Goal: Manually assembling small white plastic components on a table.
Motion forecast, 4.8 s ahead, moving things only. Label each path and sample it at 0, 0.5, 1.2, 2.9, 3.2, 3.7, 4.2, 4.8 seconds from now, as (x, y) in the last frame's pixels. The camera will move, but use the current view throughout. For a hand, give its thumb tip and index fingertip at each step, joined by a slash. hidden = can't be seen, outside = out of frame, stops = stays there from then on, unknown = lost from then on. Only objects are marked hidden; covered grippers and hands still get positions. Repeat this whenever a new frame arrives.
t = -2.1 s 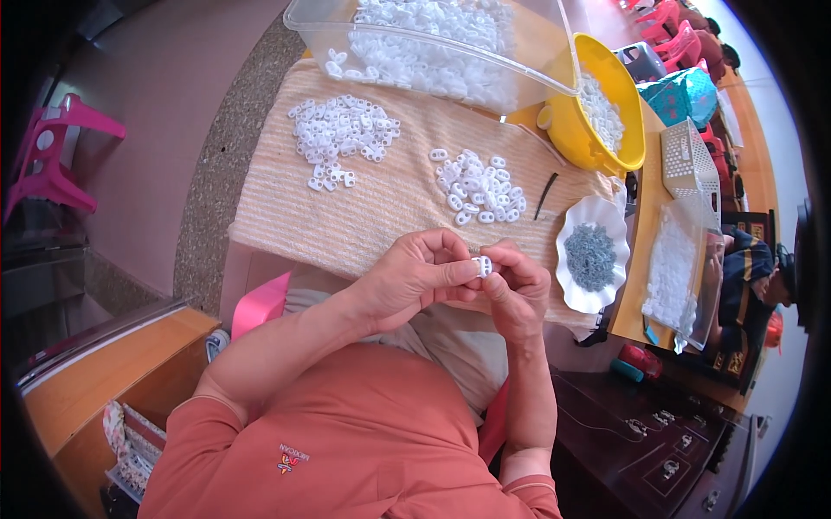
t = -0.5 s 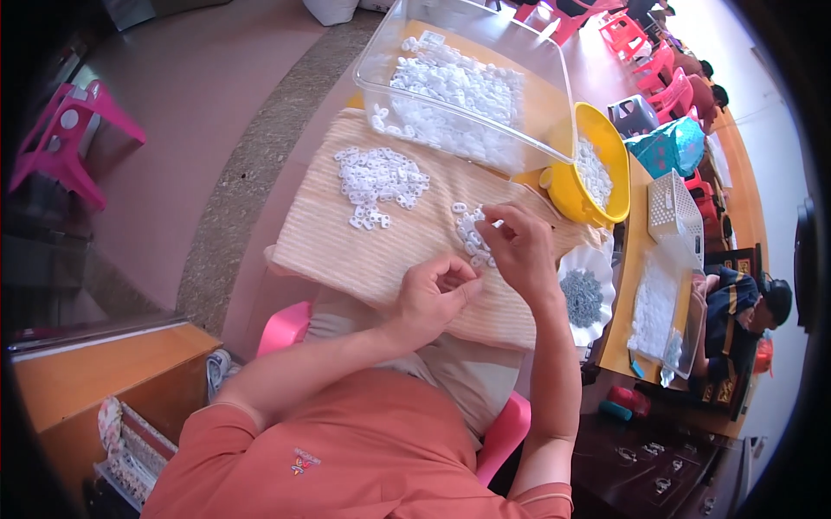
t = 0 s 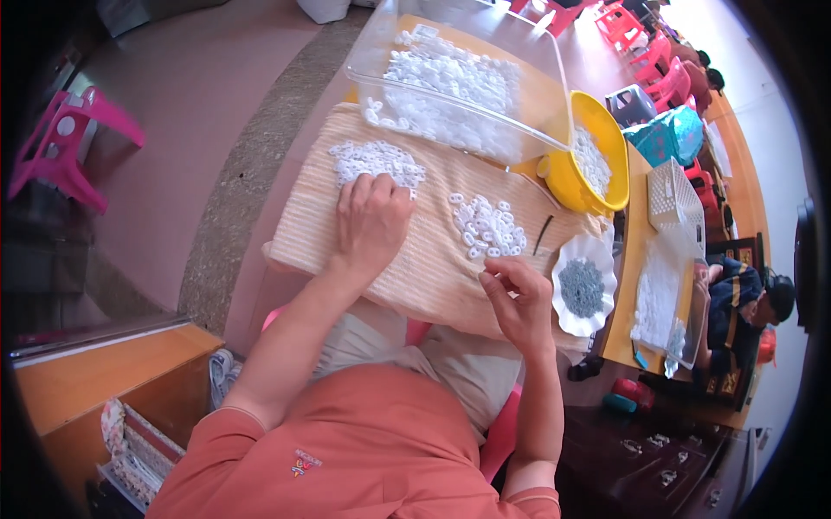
small white plastic insert: hidden hidden hidden (413, 200) (420, 209) (434, 224) (441, 235) (444, 237)
left hand: (409, 207)/(402, 200) (397, 199)/(391, 196) (381, 204)/(369, 201) (408, 205)/(408, 199) (417, 216)/(417, 211) (429, 230)/(431, 218) (439, 239)/(438, 231) (440, 241)/(439, 233)
right hand: (489, 277)/(491, 266) (523, 318)/(525, 308) (547, 328)/(551, 319) (557, 319)/(572, 308) (552, 320)/(570, 307) (551, 320)/(572, 308) (552, 319)/(569, 307) (553, 317)/(564, 312)

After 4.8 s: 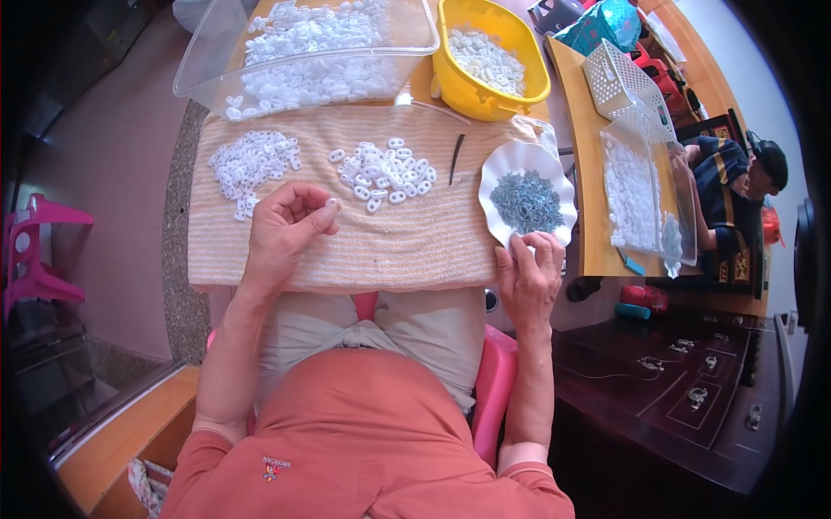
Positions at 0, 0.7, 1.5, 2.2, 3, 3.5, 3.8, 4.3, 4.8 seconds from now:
small white plastic insert: (334, 202) (335, 202) (340, 206) (351, 215) (414, 265) (410, 269) (412, 272) hidden hidden
left hand: (331, 208)/(328, 200) (333, 208)/(330, 202) (337, 210)/(335, 202) (342, 218)/(347, 209) (407, 269)/(413, 271) (404, 270)/(409, 271) (409, 272)/(413, 275) (404, 275)/(407, 287) (410, 276)/(405, 300)
right hand: (504, 250)/(516, 240) (507, 252)/(513, 248) (508, 252)/(515, 250) (528, 241)/(530, 238) (426, 268)/(425, 263) (423, 276)/(424, 266) (427, 274)/(430, 268) (428, 296)/(417, 282) (424, 314)/(418, 300)

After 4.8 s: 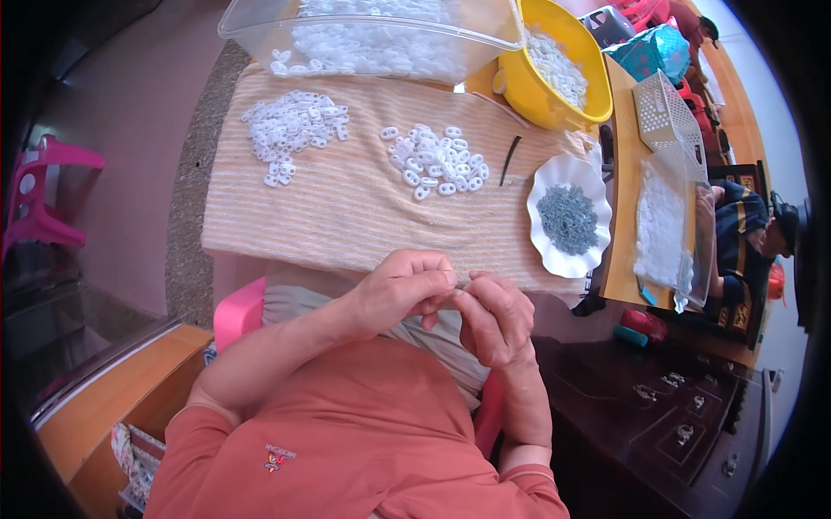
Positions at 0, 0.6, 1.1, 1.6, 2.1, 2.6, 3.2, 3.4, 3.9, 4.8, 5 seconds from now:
left hand: (454, 276)/(443, 299) (456, 271)/(451, 285) (446, 258)/(454, 266) (439, 254)/(449, 245) stops
right hand: (459, 316)/(455, 300) (513, 269)/(527, 255) (454, 272)/(463, 256) (456, 264)/(462, 253) (455, 263)/(458, 254) (456, 263)/(457, 256) (458, 264)/(457, 257) (459, 264)/(458, 257) (460, 271)/(459, 257) (459, 260)/(453, 262) (458, 260)/(450, 262)

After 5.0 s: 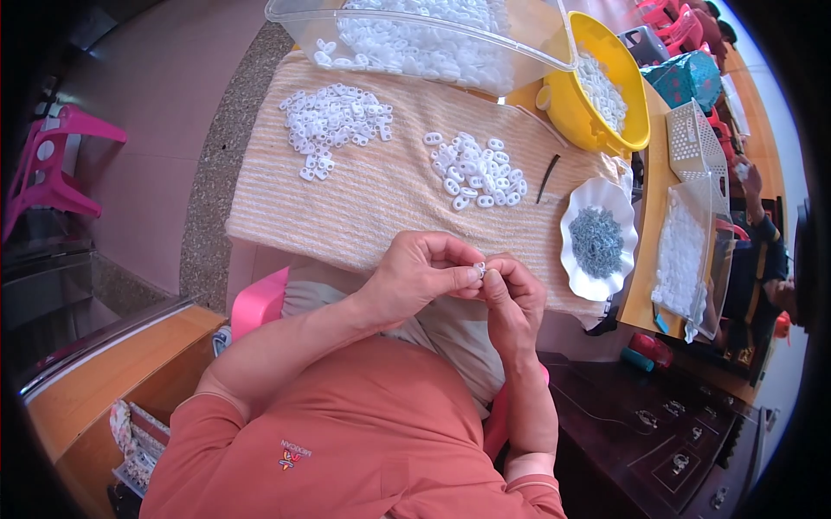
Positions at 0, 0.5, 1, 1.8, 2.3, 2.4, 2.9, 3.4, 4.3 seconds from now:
small white plastic insert: (479, 269) (480, 272) (481, 272) (477, 261) (450, 214) (447, 210) (448, 211) (449, 212) (454, 218)
left hand: (475, 272)/(482, 262) (477, 273)/(483, 264) (476, 274)/(483, 263) (472, 263)/(480, 254) (439, 218)/(446, 206) (436, 214)/(442, 203) (438, 214)/(442, 203) (441, 217)/(445, 206) (445, 223)/(448, 212)
right hand: (489, 274)/(481, 274) (490, 275)/(484, 275) (490, 276)/(484, 276) (485, 272)/(482, 265) (484, 220)/(483, 205) (482, 214)/(480, 196) (488, 207)/(488, 196) (514, 259)/(505, 241) (490, 256)/(491, 242)

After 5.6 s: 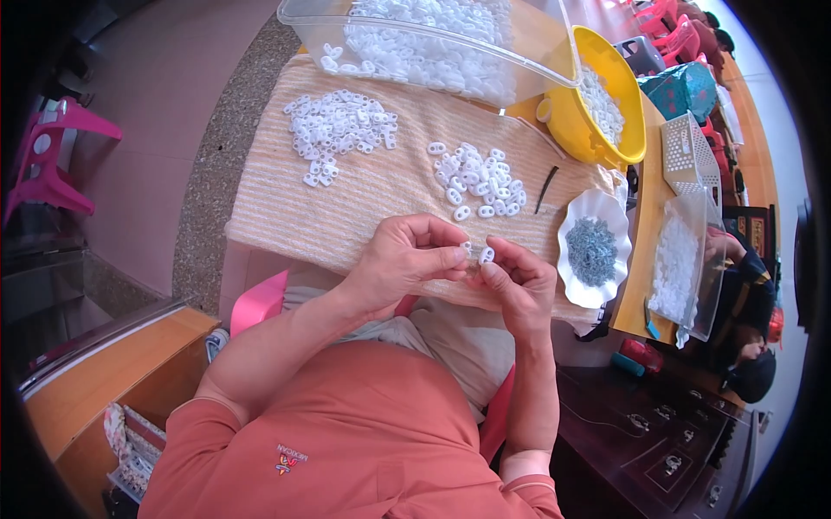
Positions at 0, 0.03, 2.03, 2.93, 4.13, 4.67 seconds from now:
small white plastic insert: (466, 248) (467, 248) (471, 261) (474, 264) hidden hidden
white oval two-hole plastic shell: (487, 256) (486, 256) (481, 261) (482, 263) (484, 274) hidden
left hand: (458, 251)/(463, 240) (459, 252)/(463, 240) (464, 260)/(469, 252) (468, 263)/(474, 254) (472, 275)/(471, 272) (473, 258)/(469, 257)
right hand: (485, 266)/(486, 240) (485, 266)/(486, 240) (479, 274)/(481, 247) (483, 276)/(482, 250) (477, 283)/(473, 267) (608, 168)/(617, 157)

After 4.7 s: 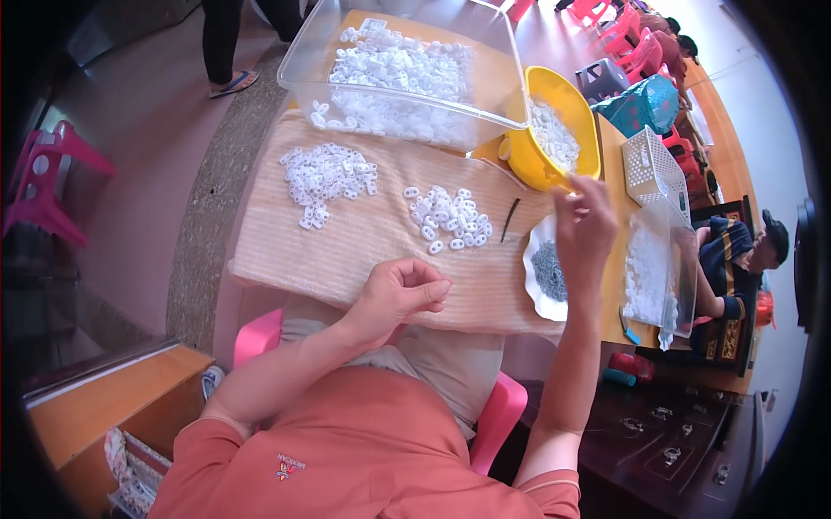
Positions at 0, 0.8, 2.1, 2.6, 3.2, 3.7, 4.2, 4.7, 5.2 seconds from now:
small white plastic insert: hidden hidden hidden (377, 227) (394, 247) (395, 250) (395, 248) (397, 253) (417, 265)
left hand: (446, 284)/(443, 284) (431, 274)/(430, 272) (306, 211)/(304, 214) (373, 236)/(372, 232) (394, 258)/(399, 241) (398, 258)/(397, 246) (398, 257)/(397, 244) (399, 260)/(398, 248) (412, 269)/(416, 259)
right hand: (559, 193)/(567, 182) (460, 256)/(462, 244) (482, 293)/(484, 285) (522, 293)/(524, 284) (527, 307)/(547, 290) (527, 303)/(546, 290) (522, 294)/(535, 287) (531, 294)/(535, 292) (476, 286)/(473, 281)

